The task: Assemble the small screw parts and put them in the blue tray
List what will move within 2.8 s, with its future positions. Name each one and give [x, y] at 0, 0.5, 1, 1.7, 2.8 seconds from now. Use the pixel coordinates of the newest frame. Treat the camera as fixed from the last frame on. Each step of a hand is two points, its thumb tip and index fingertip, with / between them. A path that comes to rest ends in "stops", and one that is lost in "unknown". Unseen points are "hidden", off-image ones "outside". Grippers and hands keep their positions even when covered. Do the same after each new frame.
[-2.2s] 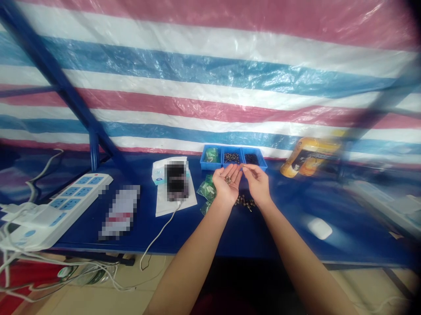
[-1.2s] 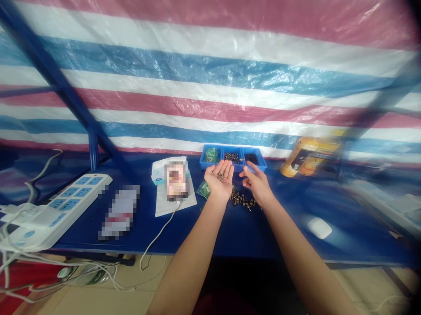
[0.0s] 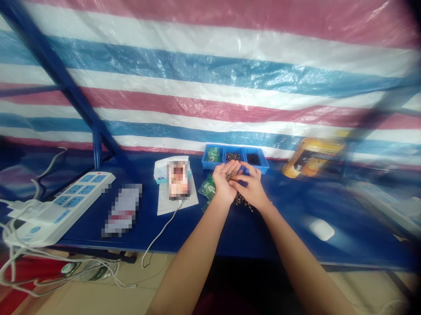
left hand: [224, 164]/[233, 161] [221, 165]/[228, 161] [221, 166]/[226, 163] [226, 167]/[225, 176] [169, 183]/[176, 181]

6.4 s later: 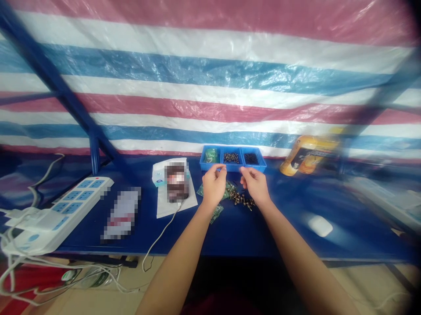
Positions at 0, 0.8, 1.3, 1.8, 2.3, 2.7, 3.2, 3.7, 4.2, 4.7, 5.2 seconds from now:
left hand: [225, 168]/[227, 168] [238, 172]/[229, 159] [240, 174]/[229, 158] [240, 174]/[236, 161] [218, 172]/[218, 164] [219, 169]/[217, 162] [220, 175]/[217, 163] [220, 175]/[219, 165] [228, 180]/[231, 164] [230, 179]/[234, 165] [231, 175]/[233, 173]
right hand: [242, 169]/[241, 174] [229, 189]/[224, 178] [231, 187]/[225, 181] [231, 186]/[225, 181] [239, 172]/[238, 168] [241, 170]/[242, 165] [247, 166]/[244, 176] [235, 174]/[234, 172] [231, 182]/[226, 181] [231, 182]/[228, 182] [234, 176]/[232, 174]

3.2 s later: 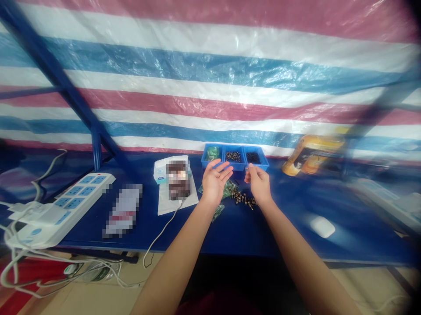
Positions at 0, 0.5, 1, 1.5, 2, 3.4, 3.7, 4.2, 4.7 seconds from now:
left hand: [222, 173]/[219, 161] [222, 173]/[221, 163] [230, 178]/[233, 162] [232, 178]/[236, 163] [233, 173]/[235, 171] stops
right hand: [249, 164]/[246, 175] [237, 172]/[236, 171] [233, 181]/[228, 179] [233, 180]/[230, 180] [236, 175]/[234, 173] stops

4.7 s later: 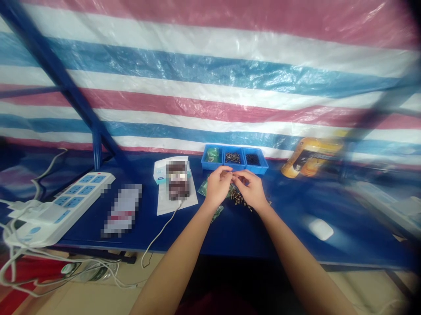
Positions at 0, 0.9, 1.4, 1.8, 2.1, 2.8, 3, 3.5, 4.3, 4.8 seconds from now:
left hand: [230, 174]/[233, 171] [232, 174]/[233, 170] [233, 171]/[233, 170] [233, 173]/[232, 170] [234, 173]/[232, 170] [229, 168]/[229, 168] [229, 169]/[230, 168] [230, 171]/[232, 170] [228, 165]/[228, 162] [230, 173]/[231, 166]
right hand: [235, 178]/[231, 175] [235, 177]/[232, 175] [236, 176]/[234, 176] [234, 177]/[233, 177] [234, 178]/[232, 177] [235, 176]/[242, 189] [238, 173]/[242, 186] [239, 172]/[239, 167] [234, 170]/[230, 170] [247, 170]/[250, 165]

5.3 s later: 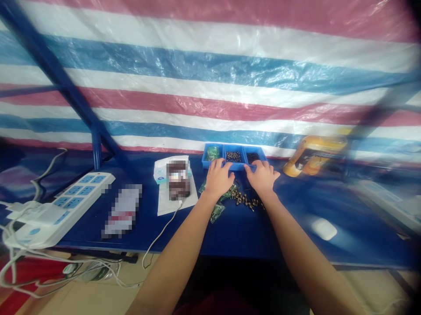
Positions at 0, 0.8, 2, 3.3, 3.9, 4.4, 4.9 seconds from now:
left hand: [232, 173]/[233, 165] [228, 169]/[233, 165] [237, 170]/[239, 171] [229, 167]/[232, 166] [224, 172]/[228, 171] [224, 175]/[227, 171] [221, 177]/[220, 174]
right hand: [248, 165]/[253, 166] [240, 181]/[235, 180] [239, 174]/[238, 171] [253, 163]/[254, 162] [234, 183]/[230, 183] [235, 183]/[230, 183] [238, 174]/[238, 171]

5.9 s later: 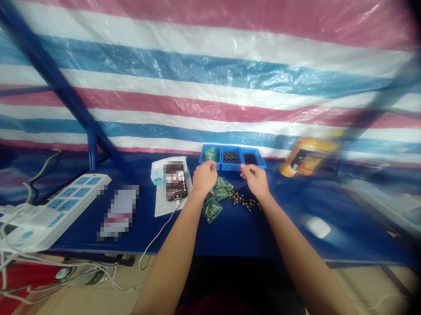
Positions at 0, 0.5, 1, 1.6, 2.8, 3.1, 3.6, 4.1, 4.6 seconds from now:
small black and brass screw: [241, 167] [244, 166] [240, 170] [234, 173] hidden hidden hidden hidden hidden
small black and brass screw: hidden hidden hidden hidden hidden [241, 187] [238, 176] [239, 172] [239, 172]
left hand: [212, 167]/[217, 167] [219, 178]/[219, 174] [224, 173]/[226, 169] [231, 174]/[234, 171] [230, 172]/[229, 168] [230, 172]/[230, 167] [225, 164]/[228, 162] [239, 176]/[242, 173] [237, 172]/[237, 170]

